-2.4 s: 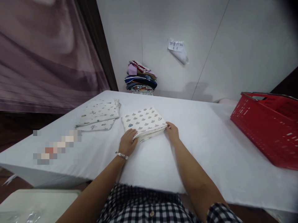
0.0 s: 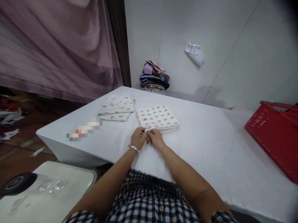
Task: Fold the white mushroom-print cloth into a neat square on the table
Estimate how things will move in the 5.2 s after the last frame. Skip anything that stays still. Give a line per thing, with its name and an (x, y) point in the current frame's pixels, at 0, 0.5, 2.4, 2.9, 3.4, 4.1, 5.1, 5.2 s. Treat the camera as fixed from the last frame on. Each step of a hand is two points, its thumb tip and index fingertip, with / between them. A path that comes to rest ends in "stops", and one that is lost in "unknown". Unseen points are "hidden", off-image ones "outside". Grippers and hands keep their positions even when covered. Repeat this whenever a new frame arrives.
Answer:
left hand: (146, 132)/(146, 130) (146, 132)/(147, 130) (143, 111)/(139, 109) (149, 130)/(150, 126) (149, 135)/(149, 125) (145, 136)/(149, 129) stops
right hand: (147, 133)/(147, 134) (147, 134)/(147, 137) (144, 138)/(144, 142) (143, 140)/(144, 140) (178, 126)/(178, 124) unknown

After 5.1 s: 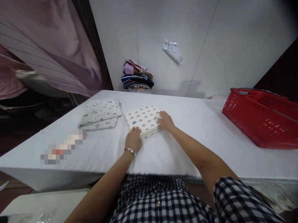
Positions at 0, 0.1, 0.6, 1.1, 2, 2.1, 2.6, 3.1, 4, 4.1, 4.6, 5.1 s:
left hand: (139, 139)/(142, 130) (139, 139)/(142, 130) (146, 124)/(144, 120) unknown
right hand: (159, 120)/(158, 114) (154, 123)/(153, 118) (153, 126)/(153, 121) (146, 115)/(148, 109) (151, 116)/(152, 112) (150, 115)/(151, 111) (149, 110)/(150, 107) (161, 116)/(161, 114) (166, 123)/(167, 124) (167, 123)/(168, 124) (169, 121)/(169, 123) (168, 118)/(168, 119)

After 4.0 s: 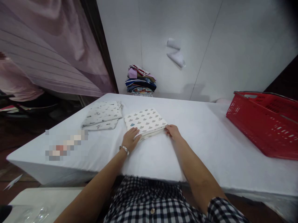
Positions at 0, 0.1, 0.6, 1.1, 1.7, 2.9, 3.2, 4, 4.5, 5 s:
left hand: (139, 135)/(139, 131) (139, 135)/(139, 131) (139, 135)/(140, 132) (140, 136)/(140, 132) (139, 136)/(140, 132) (145, 133)/(145, 131) (145, 130)/(143, 131) (142, 128)/(144, 130) (136, 122)/(134, 121) (135, 123)/(134, 122)
right hand: (165, 126)/(166, 127) (165, 126)/(166, 127) (167, 125)/(168, 126) (166, 121)/(167, 122) (165, 125)/(166, 123) (159, 132)/(157, 132) (155, 134)/(153, 132) (151, 133)/(150, 133) stops

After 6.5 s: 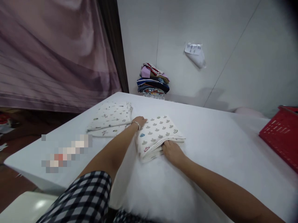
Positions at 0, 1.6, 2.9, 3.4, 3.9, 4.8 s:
left hand: (147, 119)/(145, 121) (144, 124)/(144, 122) (152, 134)/(147, 126) (153, 133)/(149, 127) (168, 148)/(165, 143) (161, 148)/(163, 137)
right hand: (165, 149)/(164, 150) (160, 154)/(160, 155) (149, 154)/(148, 153) (147, 156)/(146, 156) (153, 154)/(150, 149) (176, 147)/(174, 145)

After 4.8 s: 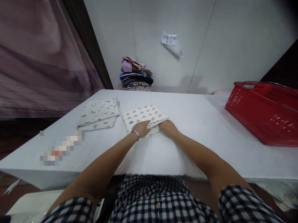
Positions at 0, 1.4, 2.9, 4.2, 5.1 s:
left hand: (148, 129)/(149, 121) (160, 127)/(163, 123) (164, 120)/(163, 120) (155, 120)/(154, 118) (165, 122)/(165, 119)
right hand: (161, 126)/(159, 126) (169, 122)/(167, 122) (168, 122)/(167, 121) (171, 123)/(170, 124) (169, 121)/(168, 121)

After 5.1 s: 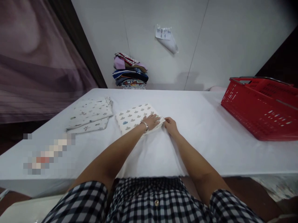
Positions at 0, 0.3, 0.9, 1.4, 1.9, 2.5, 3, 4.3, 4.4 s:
left hand: (160, 122)/(160, 118) (153, 120)/(153, 118) (154, 133)/(154, 123) (153, 127)/(153, 125) (147, 133)/(146, 124) (133, 139)/(133, 131) (141, 133)/(142, 130) (143, 133)/(142, 131) (144, 134)/(143, 131)
right hand: (164, 121)/(163, 120) (164, 119)/(164, 118) (162, 118)/(163, 118) (163, 119)/(164, 118) (163, 121)/(162, 116) (156, 129)/(153, 123) (151, 128)/(147, 127) stops

